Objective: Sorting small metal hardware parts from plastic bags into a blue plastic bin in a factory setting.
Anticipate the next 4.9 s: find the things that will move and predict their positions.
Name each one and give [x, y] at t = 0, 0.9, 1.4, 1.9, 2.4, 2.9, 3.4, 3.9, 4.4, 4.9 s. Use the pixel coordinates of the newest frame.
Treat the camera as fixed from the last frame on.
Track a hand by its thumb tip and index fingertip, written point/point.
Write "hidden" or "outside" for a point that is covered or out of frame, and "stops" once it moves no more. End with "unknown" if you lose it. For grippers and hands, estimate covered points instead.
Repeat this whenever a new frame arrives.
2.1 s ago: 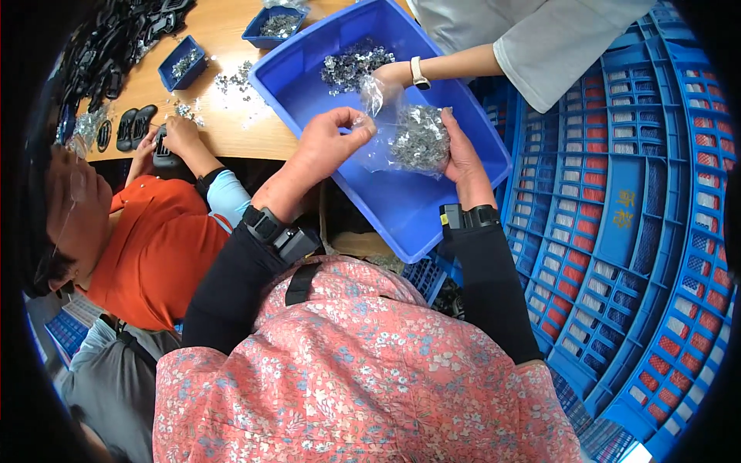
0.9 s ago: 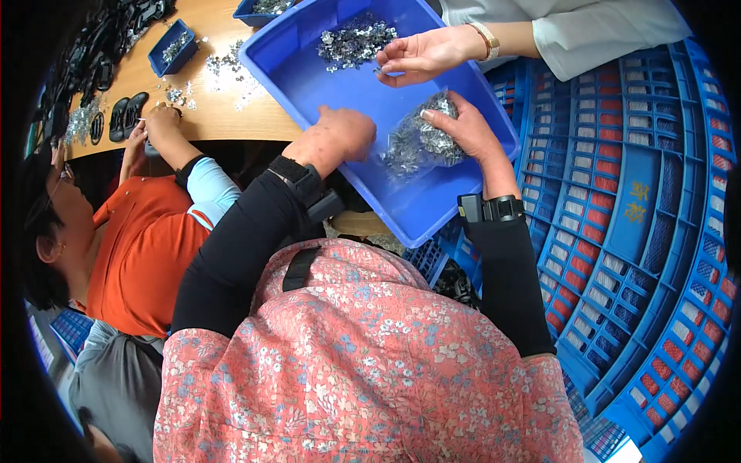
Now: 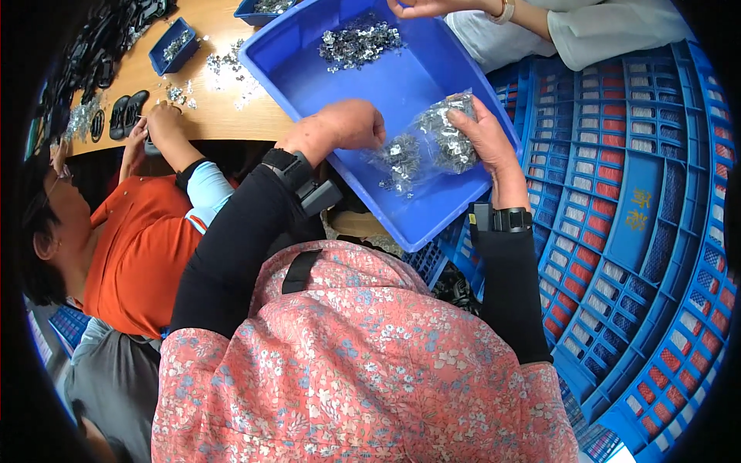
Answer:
clear plastic bag of small metal parts: [438, 139] [450, 135] [455, 134] [455, 131] [445, 130] [451, 128] [458, 145] outside outside outside
left hand: [376, 144]/[375, 139] [380, 145]/[379, 139] [384, 140]/[380, 135] [393, 122]/[390, 120] [405, 87]/[399, 89] [448, 45]/[455, 44] [467, 101]/[467, 99] outside outside outside
right hand: [447, 114]/[443, 100] [460, 110]/[453, 96] [465, 105]/[457, 94] [475, 99]/[462, 91] [470, 97]/[453, 98] [451, 96]/[426, 103] [455, 121]/[452, 110] [493, 171]/[524, 162] [470, 187]/[490, 177] [466, 183]/[486, 173]

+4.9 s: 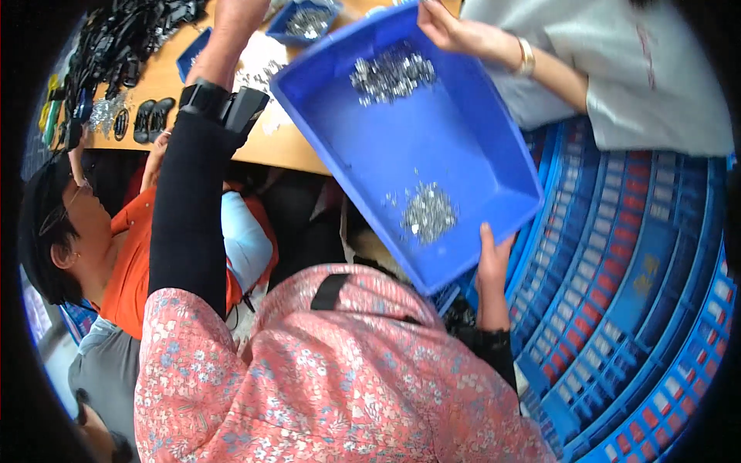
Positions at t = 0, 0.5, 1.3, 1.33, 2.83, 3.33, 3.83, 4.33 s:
clear plastic bag of small metal parts: outside [254, 6] stops
large blue plastic bin: [408, 145] [407, 152] [407, 152] [406, 151] [412, 147] [412, 138] [414, 139] [400, 131]
pile of small silver metal parts: [427, 212] [427, 212] [420, 208] [419, 206] [413, 216] [420, 225] [424, 224] [419, 218]
left hand: outside [346, 168]/[343, 154] [397, 171]/[390, 165] [398, 177]/[391, 172] [431, 178]/[426, 171] [424, 207]/[423, 203] [409, 212]/[410, 211] [409, 203]/[410, 202]
right hand: [485, 224]/[505, 213] [481, 220]/[501, 208] [475, 217]/[498, 206] [475, 217]/[498, 206] [473, 215]/[495, 205] [480, 220]/[500, 208] stops

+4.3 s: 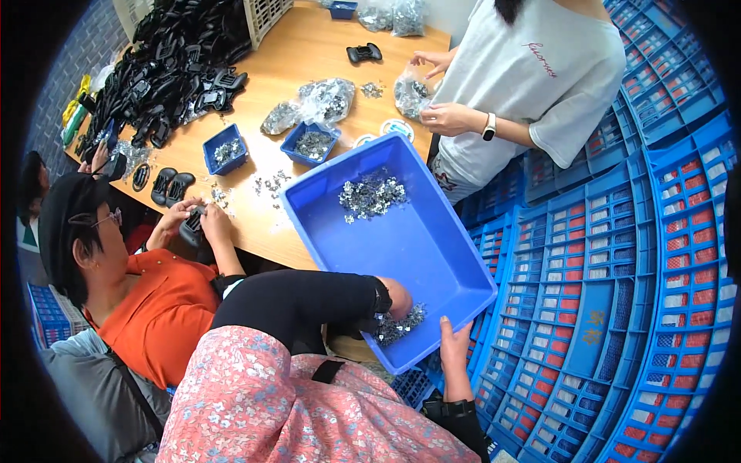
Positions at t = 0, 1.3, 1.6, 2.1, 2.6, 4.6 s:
large blue plastic bin: [389, 248] [396, 251] [395, 252] [396, 261] [392, 257] [389, 255]
left hand: [390, 309]/[392, 308] [419, 309]/[419, 295] [400, 311]/[395, 301] [402, 254]/[407, 236] [387, 214]/[396, 195] [361, 247]/[380, 237]

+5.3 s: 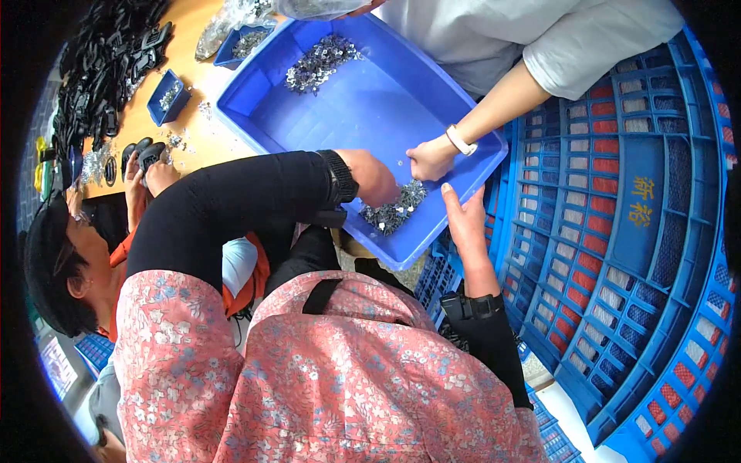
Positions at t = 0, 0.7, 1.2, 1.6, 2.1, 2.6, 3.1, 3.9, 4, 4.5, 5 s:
large blue plastic bin: [361, 130] [356, 135] [358, 131] [359, 126] [356, 128] [355, 130] [351, 132] [349, 135] stops
left hand: [377, 191]/[390, 187] [359, 256]/[367, 232] [359, 248]/[368, 233] stops
right hand: [446, 186]/[471, 168] [446, 182]/[467, 166] [450, 189]/[472, 168] [451, 191]/[476, 166] [450, 189]/[472, 167] [447, 191]/[469, 167] [443, 205]/[455, 189] [396, 198]/[400, 175] [391, 203]/[394, 182] [433, 165]/[430, 162] [409, 186]/[404, 179]

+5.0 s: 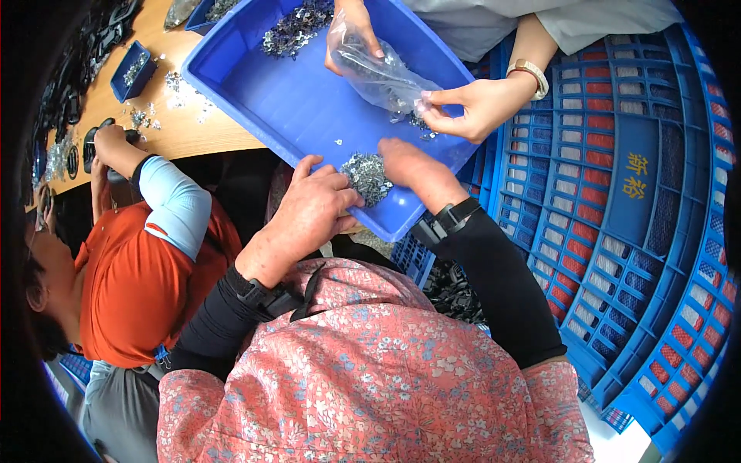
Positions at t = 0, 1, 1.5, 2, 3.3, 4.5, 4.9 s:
pile of shiny gray metal parts: [415, 119] [404, 105] [396, 105] [400, 104] [407, 94] [408, 89] [397, 84]
right hand: [391, 157]/[384, 151] [402, 126]/[411, 107] [407, 78]/[389, 91] [417, 79]/[410, 74] [352, 105]/[353, 93] [382, 109]/[376, 80] [393, 111]/[389, 88]

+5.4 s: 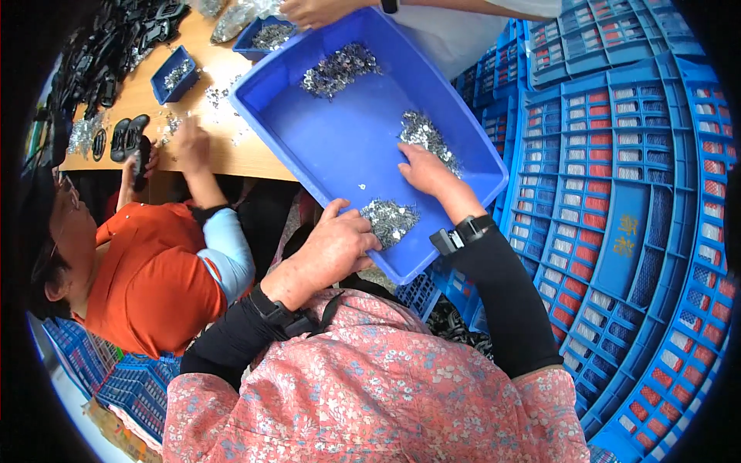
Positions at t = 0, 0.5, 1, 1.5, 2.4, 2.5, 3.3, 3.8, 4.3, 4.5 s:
large blue plastic bin: [370, 141] [373, 139] [378, 136] [381, 139] [380, 138] [380, 138] [384, 135] [380, 134] stops
left hand: [366, 265]/[373, 249] [373, 266]/[379, 253] [372, 264]/[379, 251] [372, 264]/[382, 250] [375, 263]/[381, 250] [375, 263]/[382, 250] [377, 262]/[382, 248] [379, 262]/[385, 246] stops
right hand: [400, 165]/[401, 144] [438, 172]/[439, 147] [483, 200]/[521, 194] [456, 212]/[459, 200] [453, 212]/[460, 197] [453, 212]/[460, 197] [453, 212]/[459, 197] [453, 206]/[453, 194] stops

